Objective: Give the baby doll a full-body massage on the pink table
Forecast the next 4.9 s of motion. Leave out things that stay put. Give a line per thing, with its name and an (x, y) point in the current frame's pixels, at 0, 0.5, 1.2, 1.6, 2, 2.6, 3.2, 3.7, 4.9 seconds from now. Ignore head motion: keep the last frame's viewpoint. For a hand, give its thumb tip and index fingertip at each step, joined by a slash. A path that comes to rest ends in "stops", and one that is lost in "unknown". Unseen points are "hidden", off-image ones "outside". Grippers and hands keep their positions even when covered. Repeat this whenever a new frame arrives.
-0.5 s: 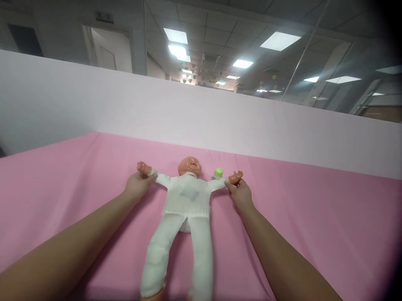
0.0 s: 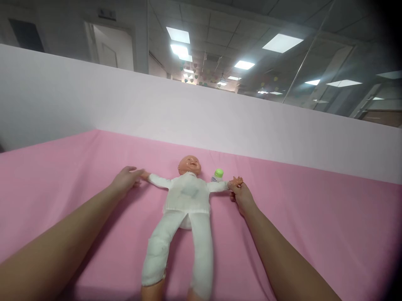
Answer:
left hand: (146, 171)/(138, 169) (169, 219)/(184, 193) (175, 190)/(173, 179) (176, 196)/(181, 189) (174, 214)/(181, 195) (175, 224)/(187, 211) (177, 198)/(183, 191) unknown
right hand: (228, 183)/(232, 180) (228, 184)/(234, 182) (216, 185)/(218, 170) (207, 194)/(198, 180) (209, 188)/(210, 176) (225, 184)/(231, 178) (210, 197)/(199, 182) (231, 179)/(233, 176) (225, 181)/(229, 170)

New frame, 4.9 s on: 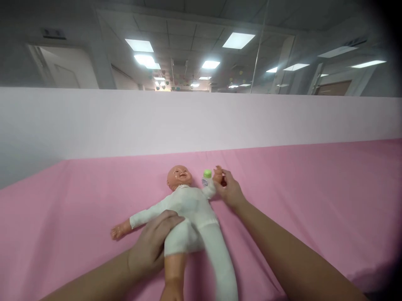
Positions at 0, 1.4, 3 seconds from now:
left hand: (176, 240)/(184, 222) (177, 252)/(189, 240) (174, 260)/(191, 252)
right hand: (215, 183)/(217, 171) (219, 178)/(222, 171) (224, 178)/(228, 177)

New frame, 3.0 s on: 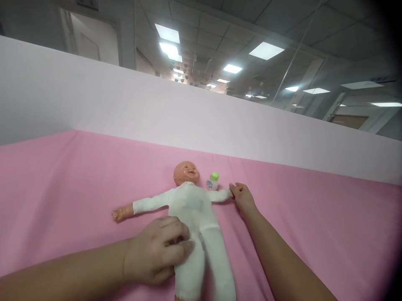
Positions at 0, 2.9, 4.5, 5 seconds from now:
baby doll in white outfit: (190, 208) (189, 210) (177, 202) (179, 200)
left hand: (177, 254)/(196, 250) (187, 276)/(188, 276) (159, 189)/(154, 195) (160, 184)/(152, 186)
right hand: (230, 184)/(234, 183) (234, 187)/(244, 181) outside/(136, 270) outside

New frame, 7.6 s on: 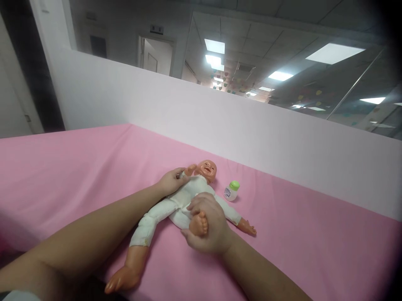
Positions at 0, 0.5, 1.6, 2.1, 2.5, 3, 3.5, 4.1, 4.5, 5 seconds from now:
baby doll in white outfit: (192, 196) (192, 197) (189, 197) (188, 198) (188, 202) (190, 201) (188, 199) (189, 203) (188, 210) (191, 206)
left hand: (190, 178)/(190, 173) (172, 165)/(172, 168) (182, 169)/(179, 174) (174, 166)/(174, 170) (192, 188)/(196, 173) (192, 186)/(194, 172) (185, 177)/(181, 174) (182, 173)/(179, 168) (195, 190)/(199, 176) (175, 163)/(178, 170)
right hand: (185, 232)/(193, 215) outside/(156, 293) (204, 228)/(203, 208) (199, 232)/(188, 221) (219, 205)/(208, 198) (201, 203)/(206, 190) (197, 214)/(201, 205) (149, 300)/outside (192, 216)/(193, 210) (176, 257)/(184, 244)

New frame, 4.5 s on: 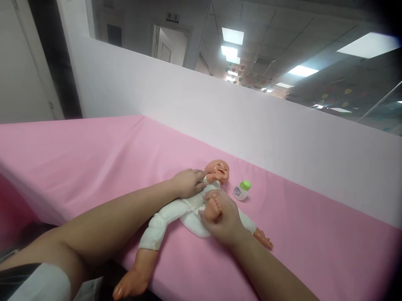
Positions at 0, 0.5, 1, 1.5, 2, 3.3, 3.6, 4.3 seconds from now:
baby doll in white outfit: (200, 204) (203, 200) (202, 201) (200, 204) (202, 202) (198, 197) (199, 196) (201, 200)
left hand: (206, 185)/(210, 171) (187, 157)/(189, 164) (197, 162)/(199, 161) (207, 182)/(211, 174) (187, 158)/(183, 161) (194, 165)/(193, 163) (177, 158)/(173, 153) (191, 166)/(190, 167)
right hand: (205, 210)/(207, 205) (189, 248)/(198, 237) (169, 284)/(178, 274) (206, 211)/(209, 204) (169, 291)/(175, 283) (206, 209)/(210, 202) (211, 201)/(217, 194) unknown

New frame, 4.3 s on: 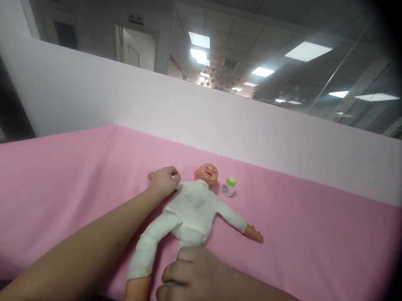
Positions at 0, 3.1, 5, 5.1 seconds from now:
baby doll in white outfit: (193, 207) (196, 193) (202, 190) (202, 189)
left hand: (178, 174)/(177, 175) (188, 170)/(184, 177) (192, 222)/(194, 177) (190, 223)/(193, 176)

